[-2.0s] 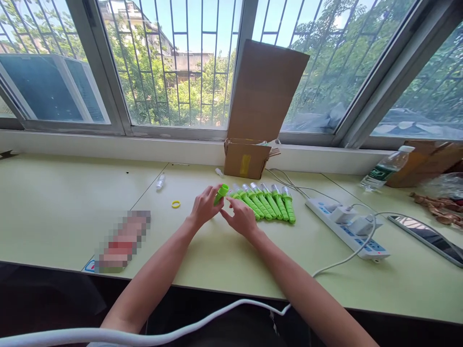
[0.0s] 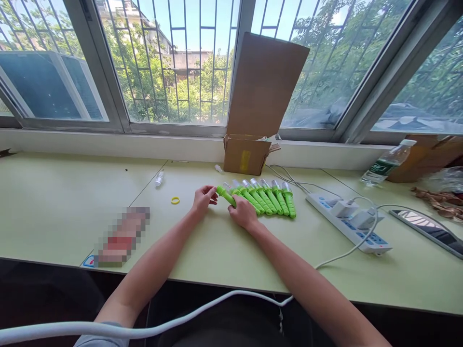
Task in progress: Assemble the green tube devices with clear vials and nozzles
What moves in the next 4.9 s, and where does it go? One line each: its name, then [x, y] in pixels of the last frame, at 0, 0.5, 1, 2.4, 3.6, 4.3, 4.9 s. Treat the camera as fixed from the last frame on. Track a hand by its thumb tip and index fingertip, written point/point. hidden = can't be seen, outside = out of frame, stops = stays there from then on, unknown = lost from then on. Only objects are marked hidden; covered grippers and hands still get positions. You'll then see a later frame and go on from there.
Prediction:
yellow ring: [175, 200] [175, 200] [175, 200] [175, 200] [175, 200] [179, 195] [190, 192]
left hand: [218, 188]/[217, 191] [215, 191]/[216, 194] [217, 190]/[214, 195] [217, 190]/[215, 194] [201, 184]/[199, 188] [206, 197]/[200, 190] [211, 199]/[214, 193]

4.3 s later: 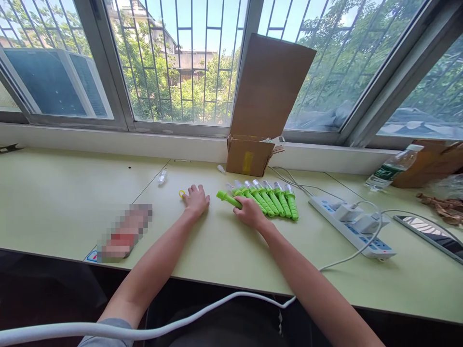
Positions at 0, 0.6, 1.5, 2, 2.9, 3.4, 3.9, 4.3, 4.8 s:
yellow ring: [182, 194] [193, 191] [212, 186] [215, 187] [215, 187] [216, 190] [219, 191] stops
left hand: [208, 196]/[202, 189] [213, 198]/[217, 193] [212, 188]/[213, 183] [217, 190]/[214, 185] [216, 189]/[216, 185] [213, 190]/[217, 188] [216, 191]/[222, 192] [225, 195]/[224, 192] [225, 196]/[224, 192]

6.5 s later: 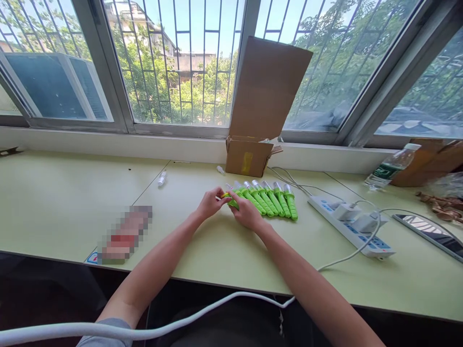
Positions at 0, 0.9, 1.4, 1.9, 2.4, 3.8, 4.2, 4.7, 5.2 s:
green plastic tube: [233, 202] [234, 202] [236, 199] [236, 198] [235, 199] [239, 197] [241, 202] [241, 205] [242, 207]
yellow ring: [226, 195] [227, 194] [229, 192] [229, 190] [228, 191] [234, 188] [234, 189] stops
left hand: [232, 199]/[223, 200] [230, 200]/[225, 199] [231, 197]/[226, 196] [232, 195]/[226, 197] [231, 196]/[227, 197] [232, 196]/[231, 194] [233, 196]/[233, 194] [233, 199]/[234, 196] [233, 199]/[231, 198]
right hand: [231, 207]/[226, 191] [231, 206]/[228, 190] [232, 202]/[231, 187] [231, 200]/[231, 186] [231, 201]/[230, 185] [232, 198]/[234, 184] [234, 198]/[234, 184] [231, 203]/[230, 190] [230, 204]/[233, 198]

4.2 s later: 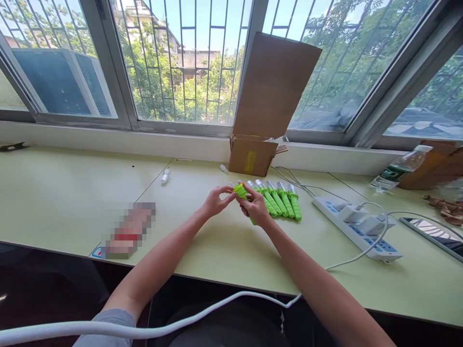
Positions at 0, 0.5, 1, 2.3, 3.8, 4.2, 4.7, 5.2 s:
green plastic tube: [245, 200] [245, 204] [245, 206] [245, 207] [247, 209] [247, 211] [239, 198] [241, 200]
right hand: [237, 197]/[238, 183] [235, 201]/[234, 188] [234, 203]/[237, 197] [235, 203]/[236, 198] [237, 202]/[237, 200] [236, 202]/[235, 202] [231, 202]/[238, 207] [234, 203]/[238, 207]

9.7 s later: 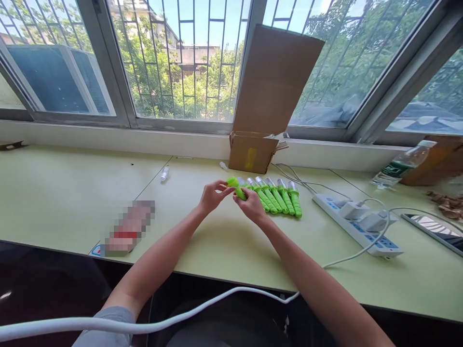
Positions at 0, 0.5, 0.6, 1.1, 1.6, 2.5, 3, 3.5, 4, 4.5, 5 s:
right hand: [234, 198]/[236, 200] [235, 199]/[236, 199] [236, 200]/[236, 201] [232, 197]/[236, 199] [235, 197]/[241, 200] [237, 194]/[239, 197] [240, 193]/[241, 199] [236, 190]/[236, 193] [237, 190]/[236, 197] stops

